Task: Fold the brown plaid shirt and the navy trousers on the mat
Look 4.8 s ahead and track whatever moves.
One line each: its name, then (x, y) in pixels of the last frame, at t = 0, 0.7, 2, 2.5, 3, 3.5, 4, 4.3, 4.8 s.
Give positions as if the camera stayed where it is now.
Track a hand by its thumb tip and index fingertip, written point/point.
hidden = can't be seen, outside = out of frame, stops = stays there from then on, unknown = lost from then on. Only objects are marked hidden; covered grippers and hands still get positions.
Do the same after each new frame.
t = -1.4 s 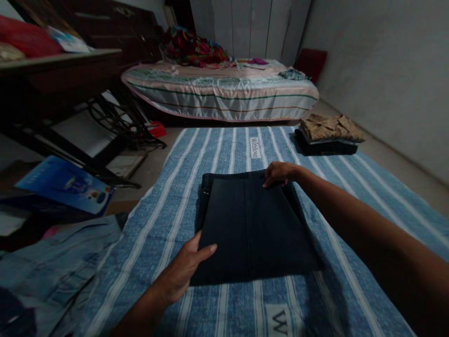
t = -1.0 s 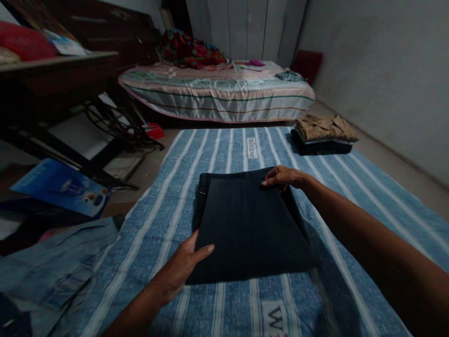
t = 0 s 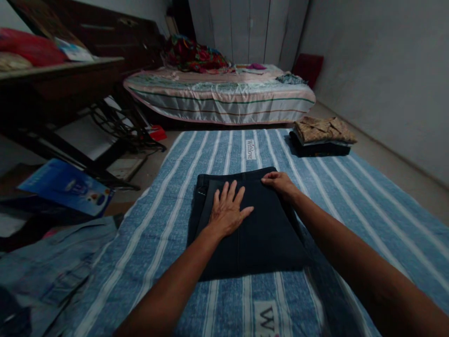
left hand: (250, 207)/(243, 188) (249, 204)/(235, 185) (241, 203)/(235, 188) (229, 200)/(227, 187) (231, 201)/(227, 188) (232, 200)/(227, 187) (236, 226)/(237, 208) (237, 226)/(238, 209) (242, 229)/(239, 211)
right hand: (260, 180)/(264, 180) (262, 192)/(264, 186) (243, 200)/(245, 190) (234, 203)/(236, 187) (235, 206)/(238, 188) (246, 207)/(252, 189) (225, 270)/(239, 231) (226, 273)/(239, 233) (238, 273)/(242, 240)

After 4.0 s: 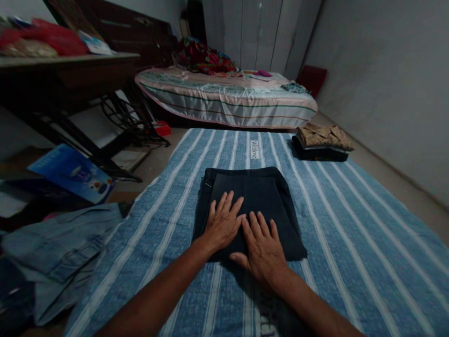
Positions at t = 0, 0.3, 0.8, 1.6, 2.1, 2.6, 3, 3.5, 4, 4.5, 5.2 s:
left hand: (240, 215)/(241, 200) (240, 216)/(241, 201) (245, 218)/(243, 202) (260, 227)/(255, 208) (259, 228)/(255, 209) (259, 229)/(256, 209) (261, 227)/(256, 209) (279, 178)/(282, 179) (277, 180)/(278, 182) (279, 179)/(280, 181) (277, 186)/(280, 189)
right hand: (229, 252)/(242, 219) (229, 254)/(242, 221) (239, 257)/(244, 228) (281, 185)/(284, 188) (276, 182)/(280, 190) (275, 179)/(279, 188) (276, 179)/(279, 189) (277, 180)/(276, 188) (277, 184)/(276, 190) (281, 199)/(283, 205) (279, 201)/(280, 208)

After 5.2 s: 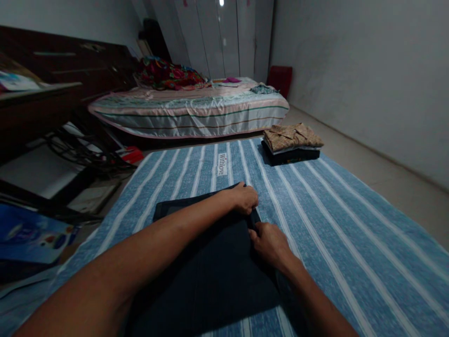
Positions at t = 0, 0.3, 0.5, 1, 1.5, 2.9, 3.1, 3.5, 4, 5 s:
navy trousers: (206, 259) (205, 259) (206, 258) (209, 258) (209, 256) (212, 257) stops
left hand: (246, 212)/(250, 215) (248, 210)/(250, 212) (247, 208)/(249, 210) (249, 209)/(251, 209) (253, 208)/(255, 208) (257, 206)/(257, 202) (255, 206)/(252, 200) (227, 267)/(221, 241) (229, 270)/(223, 240) (219, 230)/(207, 211)
right hand: (250, 231)/(254, 238) (252, 227)/(255, 238) (255, 224)/(256, 238) (259, 229)/(262, 234) (261, 230)/(265, 228) (253, 230)/(246, 227) (254, 232)/(247, 226) (256, 234)/(248, 228) stops

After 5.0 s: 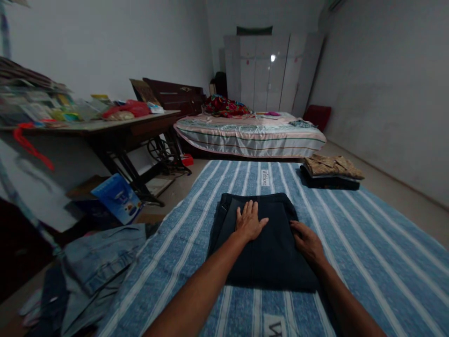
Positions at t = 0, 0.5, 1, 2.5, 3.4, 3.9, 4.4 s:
navy trousers: (259, 239) (255, 238) (255, 238) (268, 213) (371, 212) (367, 211) (361, 216)
left hand: (266, 218)/(256, 203) (222, 210)/(218, 213) (227, 213)/(222, 219) (245, 196)/(240, 190) (338, 197)/(332, 192) (336, 197)/(330, 191) unknown
right hand: (294, 232)/(287, 228) (296, 228)/(291, 224) (301, 221)/(303, 221) (307, 209)/(304, 199) (399, 203)/(395, 195) (395, 203)/(393, 197) (374, 193)/(380, 185)

